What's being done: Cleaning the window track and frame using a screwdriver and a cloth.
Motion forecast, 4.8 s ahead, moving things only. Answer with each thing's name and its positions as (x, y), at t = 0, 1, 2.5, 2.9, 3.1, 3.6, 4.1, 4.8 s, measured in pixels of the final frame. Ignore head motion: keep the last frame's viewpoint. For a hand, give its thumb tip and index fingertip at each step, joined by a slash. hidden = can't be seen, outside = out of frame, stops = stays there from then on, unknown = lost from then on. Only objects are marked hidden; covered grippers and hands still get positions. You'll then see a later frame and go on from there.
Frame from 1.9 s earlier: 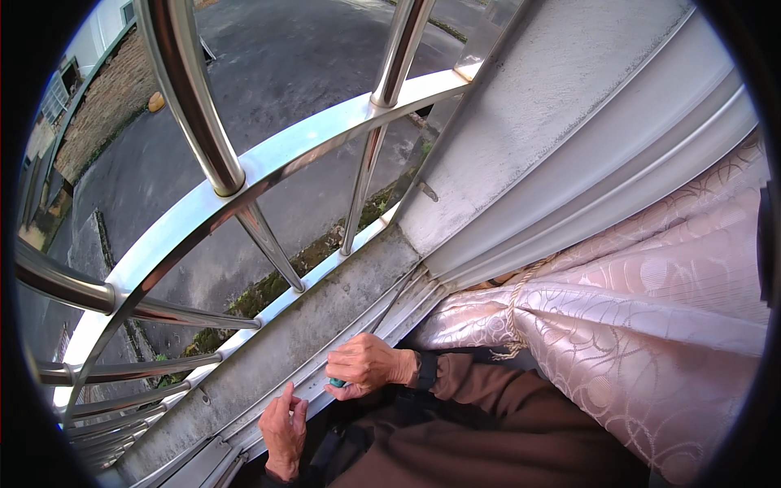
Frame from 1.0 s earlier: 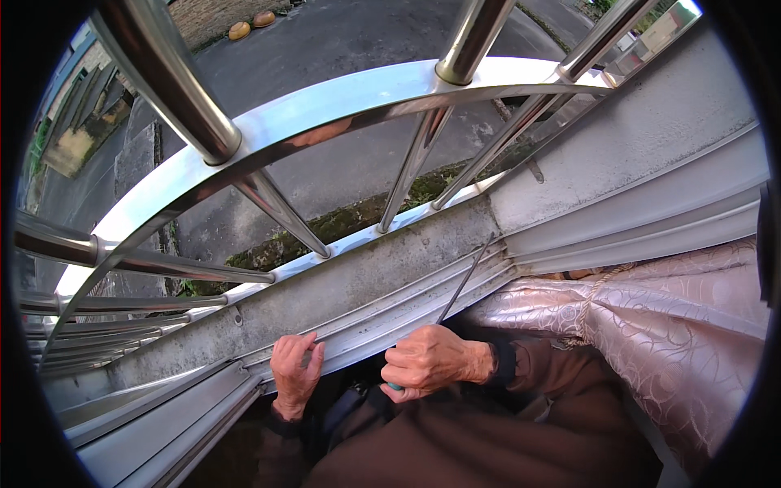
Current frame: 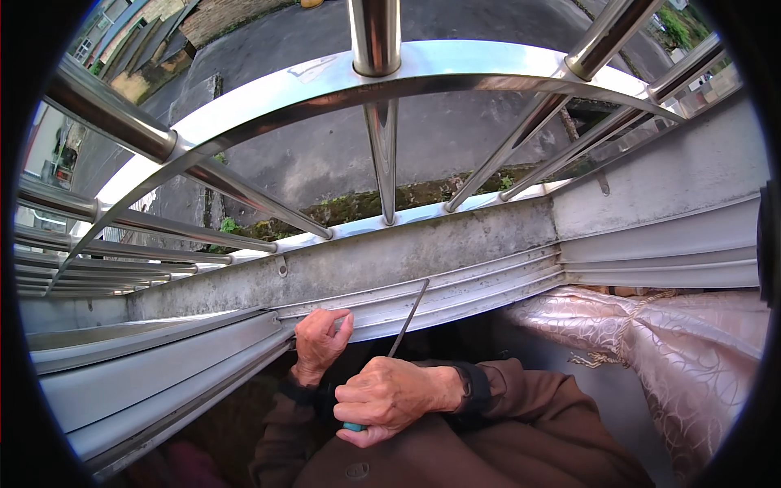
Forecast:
teal-handled screwdriver: (390, 355) (455, 351) (508, 273) (501, 277) (475, 297) (488, 289) (498, 280) (458, 300)
left hand: (349, 319)/(345, 316) (361, 347)/(358, 348) (366, 307)/(360, 299) stops
right hand: (342, 431)/(366, 411) (422, 432)/(445, 409) (447, 286)/(468, 292) (440, 301)/(456, 301) (414, 334)/(431, 331) (424, 316)/(435, 314) (440, 304)/(451, 302) (408, 343)/(422, 341)

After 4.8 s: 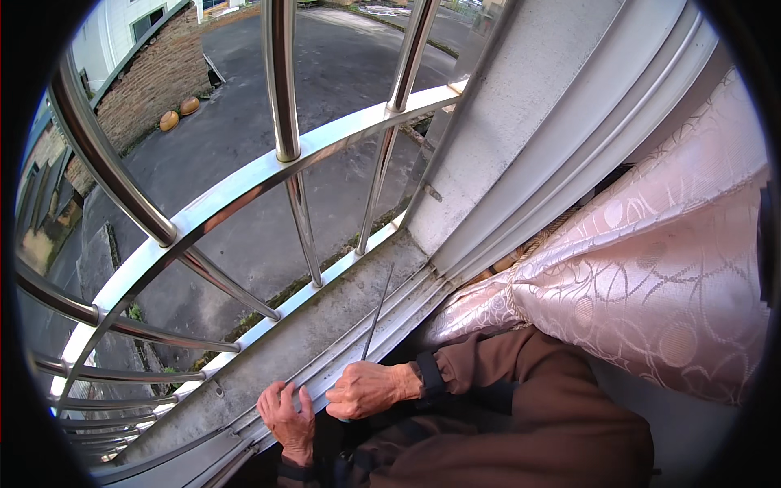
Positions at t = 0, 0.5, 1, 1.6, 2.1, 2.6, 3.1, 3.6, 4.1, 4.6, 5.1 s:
teal-handled screwdriver: (365, 354) (390, 328) (379, 314) (380, 333) (382, 334) (388, 318) (386, 319) (386, 316) (382, 321) stops
left hand: (303, 393)/(292, 389) (303, 393)/(293, 389) (303, 393)/(292, 389) (304, 394)/(293, 390) (302, 393)/(293, 389) (303, 394)/(293, 389) (343, 378)/(325, 361) (371, 344)/(362, 326) (370, 340)/(366, 338) stops
right hand: (344, 407)/(353, 400) (344, 371)/(351, 366) (330, 346)/(342, 345) (341, 382)/(353, 376) (336, 382)/(354, 379) (345, 364)/(352, 359) (349, 360)/(359, 353) (374, 347)/(365, 330) (407, 296)/(399, 306) (401, 301)/(399, 314) (398, 298)/(398, 312)

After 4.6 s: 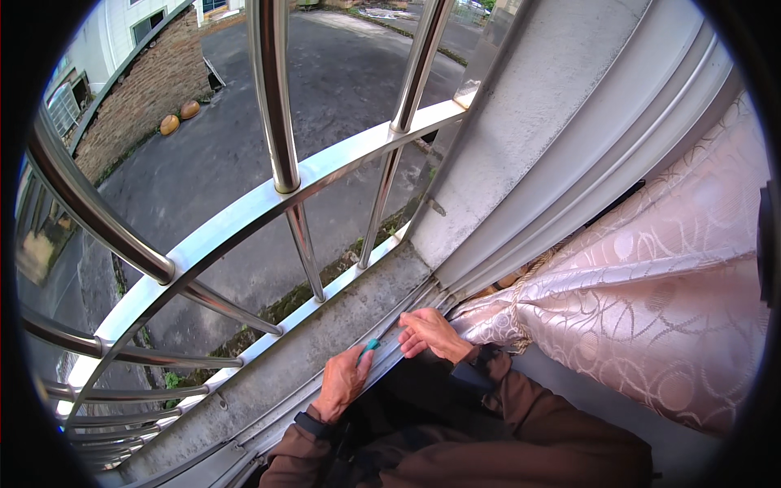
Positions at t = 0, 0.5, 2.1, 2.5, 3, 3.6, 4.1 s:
teal-handled screwdriver: (383, 333) (383, 335) (375, 330) (382, 327) (357, 360) (368, 348) (375, 338)
left hand: (372, 353)/(369, 351) (370, 356)/(368, 353) (355, 346)/(352, 340) (366, 343)/(363, 336) (344, 388)/(342, 379) (353, 370)/(347, 361) (362, 357)/(357, 349)
right hand: (403, 314)/(401, 325) (400, 311)/(399, 324) (394, 311)/(385, 323) (400, 306)/(393, 317) (372, 330)/(368, 344) (384, 325)/(375, 335) (391, 316)/(384, 326)

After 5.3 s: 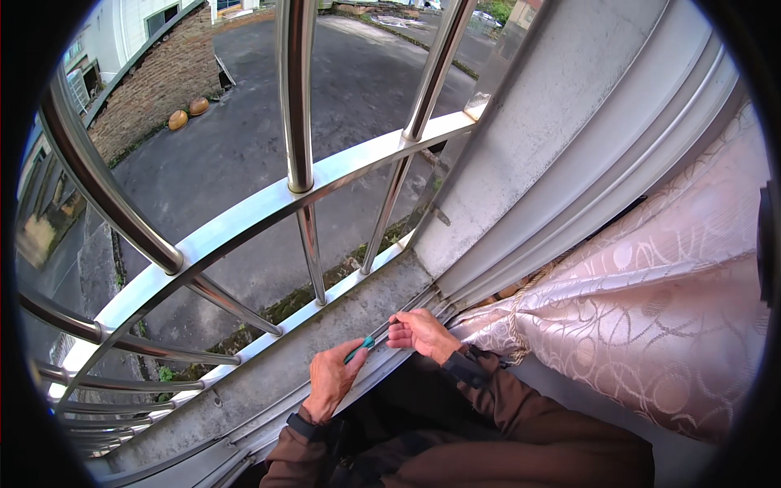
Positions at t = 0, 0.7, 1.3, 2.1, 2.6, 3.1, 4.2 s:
teal-handled screwdriver: (379, 334) (369, 352) (382, 333) (371, 355) (386, 334) (371, 368) (380, 339)
left hand: (365, 351)/(361, 342) (352, 375)/(347, 366) (367, 349)/(363, 340) (353, 380)/(350, 371) (372, 352)/(368, 343) (352, 395)/(352, 385) (362, 361)/(360, 347)
right hand: (396, 312)/(389, 321) (385, 329)/(378, 339) (398, 311)/(390, 320) (386, 332)/(377, 342) (402, 313)/(393, 321) (383, 336)/(377, 351) (398, 312)/(389, 323)

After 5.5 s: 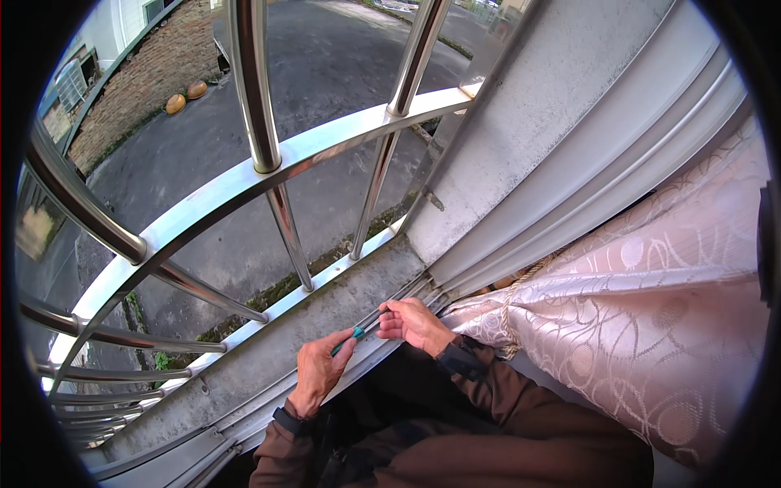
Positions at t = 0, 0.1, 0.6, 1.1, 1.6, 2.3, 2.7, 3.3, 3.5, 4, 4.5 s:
teal-handled screwdriver: (371, 323) (371, 323) (362, 337) (373, 323) (374, 323) (369, 346) (406, 349) (453, 294) (454, 291) (453, 288) (472, 283)
left hand: (352, 342)/(349, 332) (350, 344)/(348, 333) (345, 362)/(343, 350) (356, 341)/(353, 332) (354, 346)/(352, 336) (347, 377)/(351, 371) (363, 391)/(386, 384) (302, 423)/(279, 396) (299, 421)/(279, 393) (295, 420)/(274, 390) (299, 425)/(278, 391)
right hand: (387, 299)/(382, 308) (388, 299)/(381, 309) (379, 313)/(370, 323) (390, 301)/(381, 310) (391, 301)/(382, 310) (395, 329)/(401, 315) (403, 326)/(401, 314) (437, 288)/(439, 280) (439, 285)/(439, 279) (436, 282)/(438, 277) (449, 279)/(450, 274)

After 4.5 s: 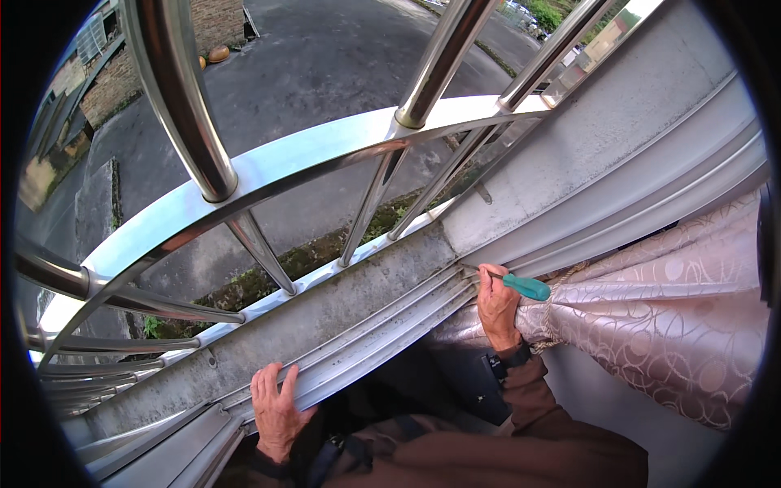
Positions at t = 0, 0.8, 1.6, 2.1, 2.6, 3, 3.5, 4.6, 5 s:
teal-handled screwdriver: (503, 278) (492, 267) (502, 273) (496, 280) (491, 289) (494, 292) (495, 297) (513, 323) (493, 329)
right hand: (482, 272)/(483, 267) (475, 264)/(476, 264) (482, 272)/(484, 270) (479, 274)/(480, 270) (475, 282)/(477, 279) (472, 287)/(474, 284) (478, 286)/(479, 281) (484, 308)/(485, 304) (460, 323)/(461, 320)

